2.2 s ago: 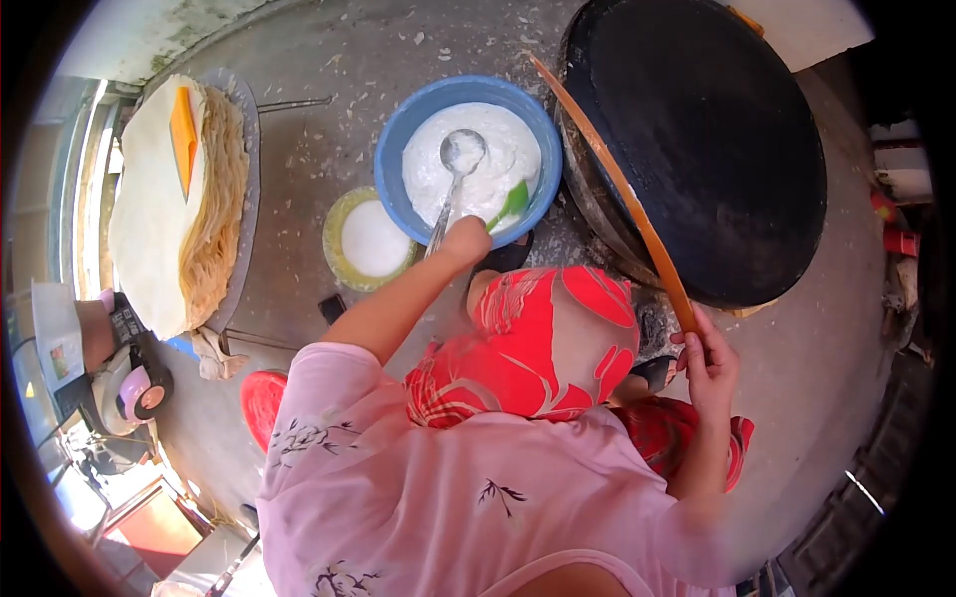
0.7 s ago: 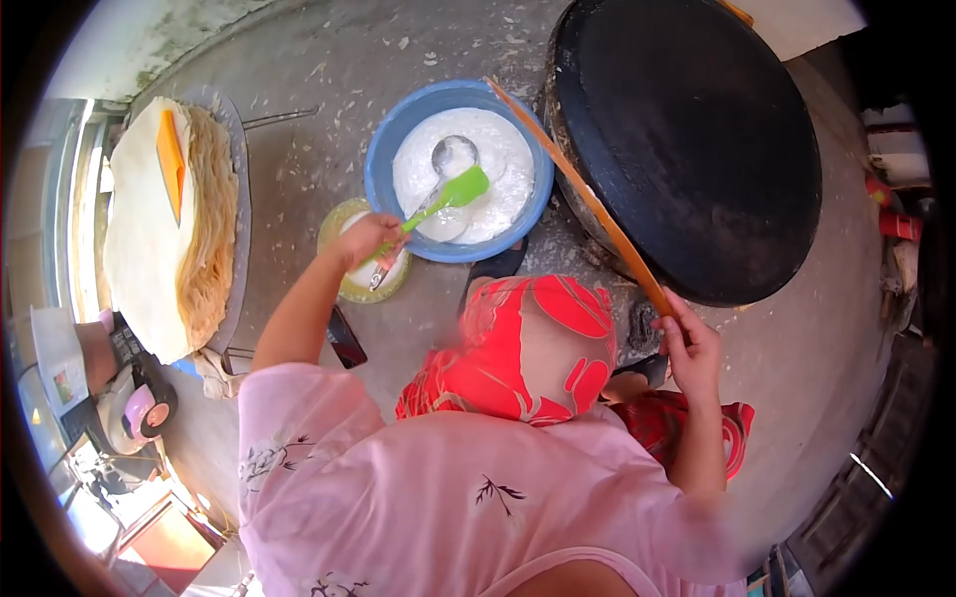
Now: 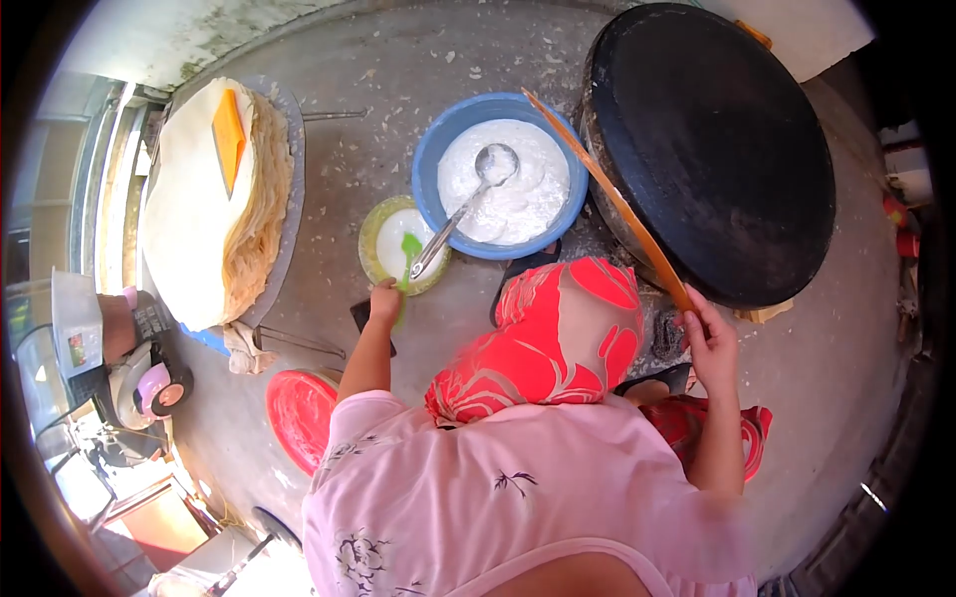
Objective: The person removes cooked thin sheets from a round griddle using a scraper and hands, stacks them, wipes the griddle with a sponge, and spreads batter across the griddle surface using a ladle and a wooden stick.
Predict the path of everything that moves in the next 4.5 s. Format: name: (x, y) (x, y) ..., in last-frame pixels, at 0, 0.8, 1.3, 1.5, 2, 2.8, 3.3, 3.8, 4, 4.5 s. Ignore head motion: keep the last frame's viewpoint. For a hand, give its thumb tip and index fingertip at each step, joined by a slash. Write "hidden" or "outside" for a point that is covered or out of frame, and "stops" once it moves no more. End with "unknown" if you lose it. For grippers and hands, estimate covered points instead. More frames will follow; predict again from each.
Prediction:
long wooden spreading stick: (615, 197) (630, 208) (634, 210) (629, 211) (624, 216) (627, 205) (630, 200) (656, 203) (665, 214) (659, 237)
metal ladle: (460, 213) (492, 211) (470, 212) (491, 212) (458, 222) (485, 220) (500, 230) (433, 216) (435, 195) (459, 253)
left hand: (395, 287)/(398, 283) (467, 251)/(465, 254) (450, 250)/(445, 254) (466, 235)/(460, 240) (447, 249)/(442, 254) (452, 251)/(446, 253) (477, 247)/(490, 254) (404, 268)/(426, 267) (409, 255)/(432, 242) (439, 280)/(448, 280)
right hand: (688, 315)/(688, 286) (696, 327)/(699, 296) (696, 330)/(701, 300) (695, 332)/(700, 302) (692, 333)/(695, 303) (692, 328)/(695, 296) (694, 322)/(694, 296) (699, 332)/(706, 310) (695, 348)/(701, 329) (693, 354)/(695, 348)

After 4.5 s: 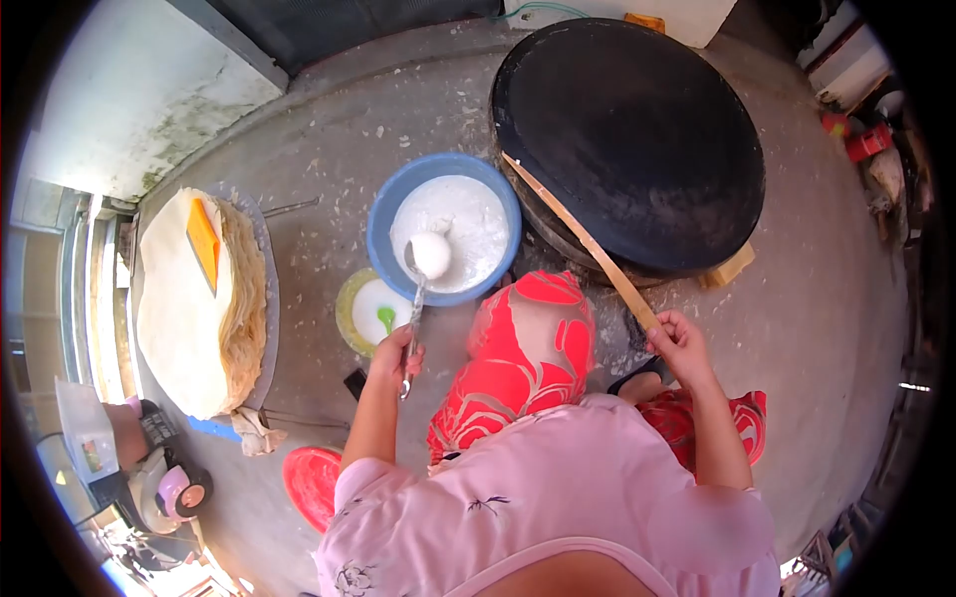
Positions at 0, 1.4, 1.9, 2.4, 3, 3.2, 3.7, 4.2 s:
long wooden spreading stick: (584, 239) (584, 131) (585, 149) (569, 114) (594, 83) (612, 77) (577, 83) (640, 62)
metal ladle: (418, 303) (512, 118) (517, 79) (526, 15) (444, 212) (449, 234) stops
left hand: (409, 332)/(417, 330) (534, 169)/(512, 144) (510, 95)/(514, 87) (510, 50)/(543, 25) (431, 248)/(450, 228) (438, 267)/(453, 249) stops
right hand: (649, 329)/(650, 323) (643, 213)/(637, 183) (665, 224)/(653, 193) (620, 174)/(612, 144) (633, 148)/(629, 123) (639, 142)/(634, 116) (633, 141)/(630, 115) (658, 121)/(659, 99)

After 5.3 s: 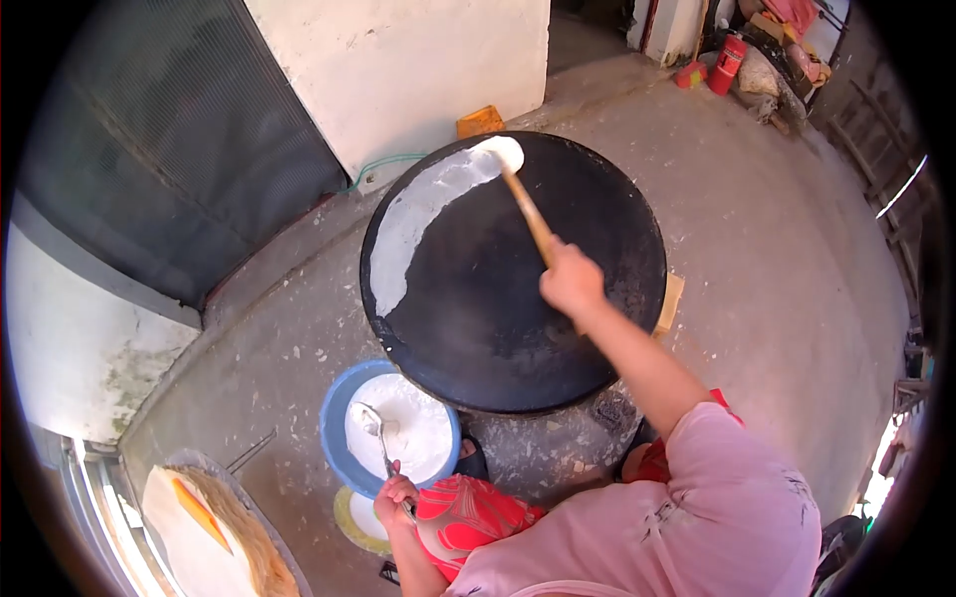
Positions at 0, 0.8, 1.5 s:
long wooden spreading stick: (523, 201) (516, 200) (612, 187)
metal ladle: (384, 452) (379, 451) (340, 466)
left hand: (391, 478)/(394, 463) (385, 477)/(389, 463) (352, 498)/(356, 474)
right hand: (551, 266)/(547, 233) (557, 263)/(557, 230) (635, 224)/(628, 209)

